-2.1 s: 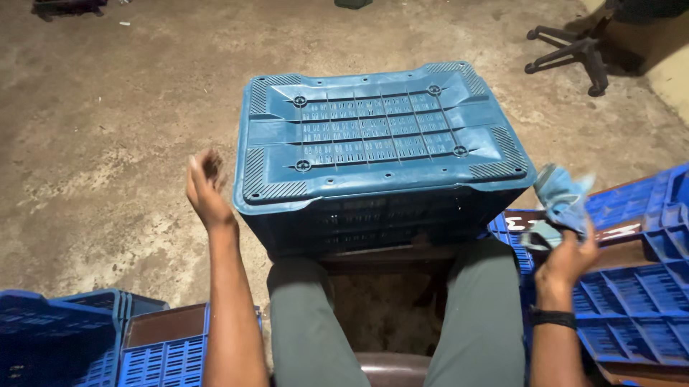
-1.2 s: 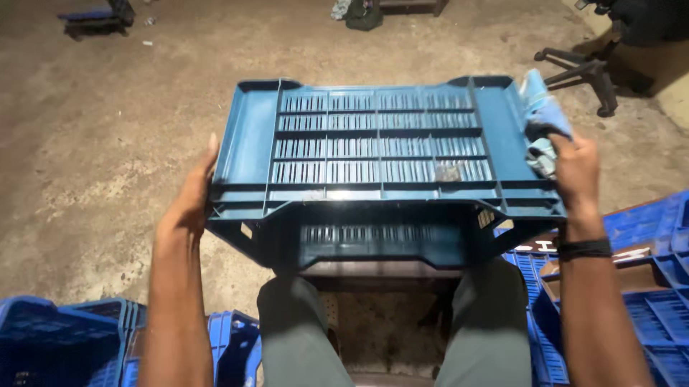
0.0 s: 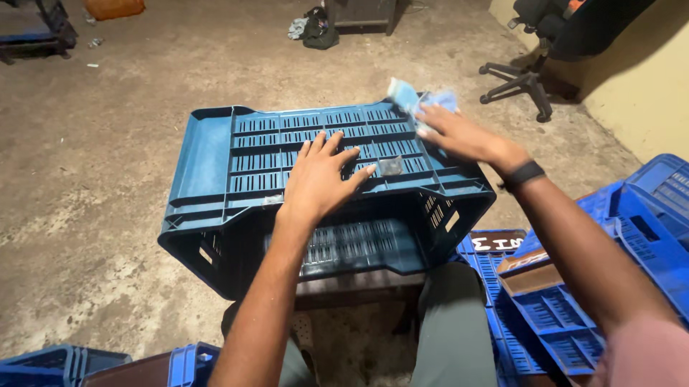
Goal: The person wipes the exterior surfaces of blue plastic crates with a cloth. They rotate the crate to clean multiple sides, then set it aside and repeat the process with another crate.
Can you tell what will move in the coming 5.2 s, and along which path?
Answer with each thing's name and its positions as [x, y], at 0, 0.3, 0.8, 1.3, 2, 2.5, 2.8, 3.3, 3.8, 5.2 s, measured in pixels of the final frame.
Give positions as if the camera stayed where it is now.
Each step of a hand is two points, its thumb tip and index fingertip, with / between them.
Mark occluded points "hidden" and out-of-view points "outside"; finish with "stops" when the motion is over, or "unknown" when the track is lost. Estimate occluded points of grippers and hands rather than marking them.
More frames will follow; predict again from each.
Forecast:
teal-blue plastic crate: [326, 193] [326, 197] [321, 192] [321, 191] [324, 192] [328, 200] [330, 204] [330, 204] [330, 204] [316, 217]
light blue cloth: [423, 104] [414, 96] [419, 113] [419, 111] [370, 151] [435, 146] [432, 148] [382, 158] [326, 167] [223, 191]
scrap of clear tape: [391, 167] [391, 167] [391, 167] [391, 167] [398, 169] [402, 171] [353, 131] [118, 175] hidden hidden
left hand: [374, 171]/[357, 149] [365, 163]/[354, 150] [376, 169]/[353, 152] [369, 150]/[350, 150] [322, 127]/[328, 124] [402, 165]/[394, 158] [354, 126]/[354, 128] [98, 181]/[102, 158] [104, 176]/[104, 164] [129, 158]/[177, 147]
right hand: [423, 134]/[416, 114] [416, 127]/[410, 109] [432, 139]/[417, 124] [436, 140]/[418, 122] [404, 192]/[379, 167] [460, 160]/[451, 139] [458, 164]/[446, 143] [399, 184]/[387, 160] [365, 198]/[332, 181] [285, 233]/[243, 211]

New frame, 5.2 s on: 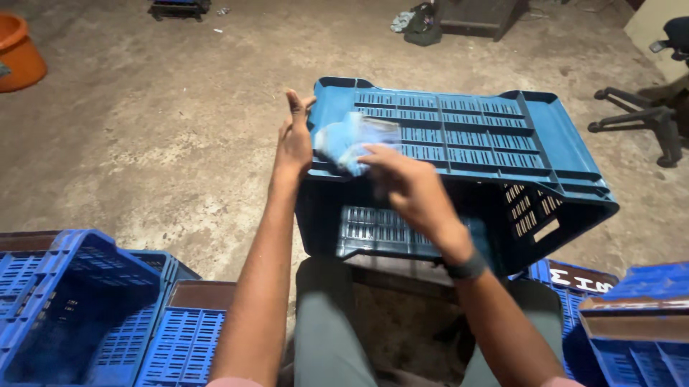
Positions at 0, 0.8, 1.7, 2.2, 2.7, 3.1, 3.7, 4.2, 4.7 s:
teal-blue plastic crate: [447, 177] [436, 169] [444, 169] [462, 175] [481, 169] [484, 172] [474, 166] [473, 166] [470, 169]
light blue cloth: [353, 141] [333, 104] [324, 99] [451, 133] [423, 117] [437, 132] [431, 120] [483, 126] [422, 107]
left hand: [289, 94]/[313, 99] [287, 92]/[302, 92] [314, 104]/[309, 101] [330, 112]/[324, 102] [353, 129]/[352, 107] [353, 125]/[354, 115] [352, 120]/[351, 111] [347, 126]/[345, 110] [340, 118]/[344, 108]
right hand: [395, 193]/[365, 163] [318, 136]/[317, 125] [341, 130]/[326, 118] [486, 165]/[456, 146] [443, 151]/[428, 125] [455, 151]/[440, 144] [442, 152]/[428, 123] [508, 157]/[485, 138] [408, 139]/[394, 113]

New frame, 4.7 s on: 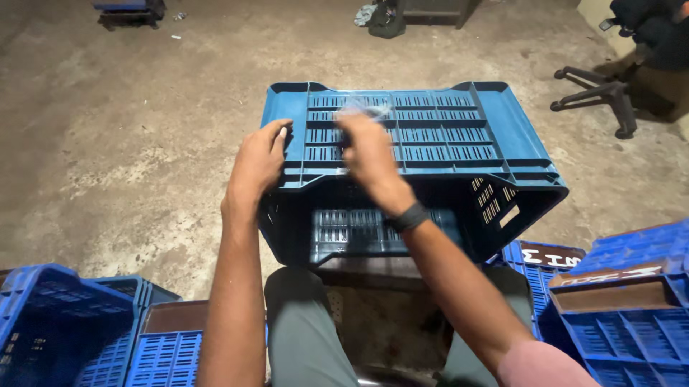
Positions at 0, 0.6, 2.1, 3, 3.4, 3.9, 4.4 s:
teal-blue plastic crate: [404, 174] [393, 176] [390, 175] [400, 177] [391, 178] stops
light blue cloth: [364, 112] [408, 109] [427, 92] [427, 125] [428, 119] [372, 131] [379, 120]
left hand: [282, 130]/[286, 119] [294, 142]/[285, 122] [278, 127]/[280, 126] [309, 133]/[296, 107] [345, 130]/[329, 114] [331, 118]/[325, 111] [332, 115]/[324, 107]
right hand: [355, 144]/[337, 120] [454, 133]/[422, 122] [457, 115]/[440, 97] [458, 159]/[429, 134] [438, 160]/[416, 125] [414, 179]/[382, 149] [406, 190]/[373, 154]

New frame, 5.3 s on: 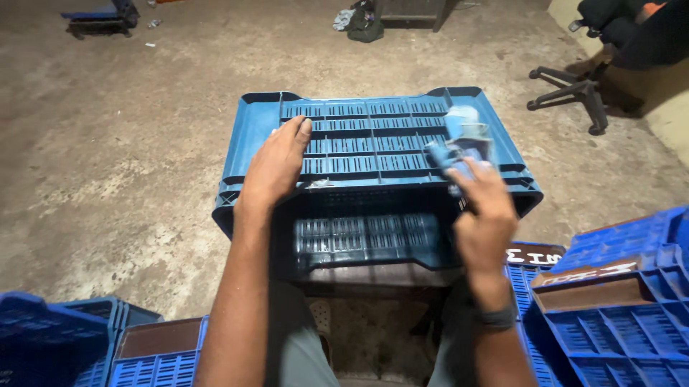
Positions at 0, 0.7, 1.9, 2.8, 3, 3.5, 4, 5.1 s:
teal-blue plastic crate: [372, 181] [371, 182] [367, 186] [379, 184] [381, 183] [388, 186] [384, 183] [379, 185]
light blue cloth: [460, 145] [243, 148] [244, 106] [328, 148] [365, 141] [288, 154] [362, 155] [448, 157]
left hand: [305, 123]/[301, 118] [196, 124]/[212, 115] [198, 126]/[212, 113] [195, 124]/[211, 114] [197, 122]/[215, 118] [202, 125]/[219, 117] [208, 120]/[229, 121] [251, 131]/[255, 136]
right hand: [478, 211]/[453, 166] [265, 185]/[227, 174] [232, 131]/[238, 120] [397, 183]/[361, 178] [412, 184]/[388, 165] [265, 209]/[248, 189] [407, 183]/[383, 172] [482, 207]/[460, 170]

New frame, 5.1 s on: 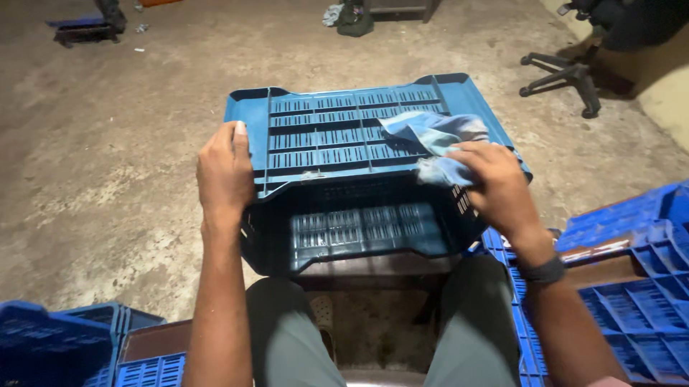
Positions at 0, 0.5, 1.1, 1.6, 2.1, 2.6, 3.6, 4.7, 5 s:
light blue cloth: [439, 142] [498, 144] [460, 101] [443, 132] [312, 141] [404, 109] [386, 87] [409, 97] [377, 93]
left hand: [239, 125]/[245, 131] [247, 124]/[245, 129] [255, 128]/[252, 129] [254, 128]/[248, 130] [255, 129]/[250, 131] [252, 131]/[249, 135] [249, 134]/[246, 144] [250, 131]/[245, 141] [253, 129]/[247, 142]
right hand: [475, 190]/[451, 154] [502, 194]/[477, 156] [459, 104]/[463, 101] [450, 161]/[426, 128] [308, 176]/[275, 150] [426, 131]/[405, 114] [405, 96]/[387, 87] [438, 110]/[414, 97] [409, 112]/[384, 93]

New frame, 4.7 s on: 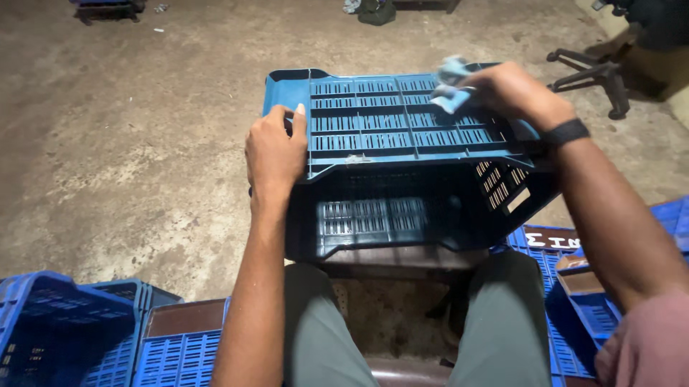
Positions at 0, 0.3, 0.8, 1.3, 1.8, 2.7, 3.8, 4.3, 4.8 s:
teal-blue plastic crate: [407, 162] [411, 161] [419, 165] [413, 169] [403, 163] [403, 157] [399, 144] [392, 141] [386, 148]
light blue cloth: [452, 86] [421, 79] [345, 124] [575, 137] [518, 190] [574, 123] [531, 105] [503, 76] [523, 127]
left hand: [301, 108]/[292, 119] [304, 106]/[293, 119] [278, 100]/[258, 90] [238, 104]/[253, 92] [274, 214]/[284, 206] [246, 111]/[279, 122] [442, 123]/[431, 92] [442, 128]/[433, 98] [439, 123]/[432, 97]
right hand: [480, 101]/[457, 86] [452, 101]/[428, 80] [365, 160]/[332, 152] [601, 176]/[587, 152] [508, 218]/[513, 197] [557, 145]/[546, 143] [508, 130]/[510, 130] [496, 91]/[495, 95] [532, 158]/[523, 144]

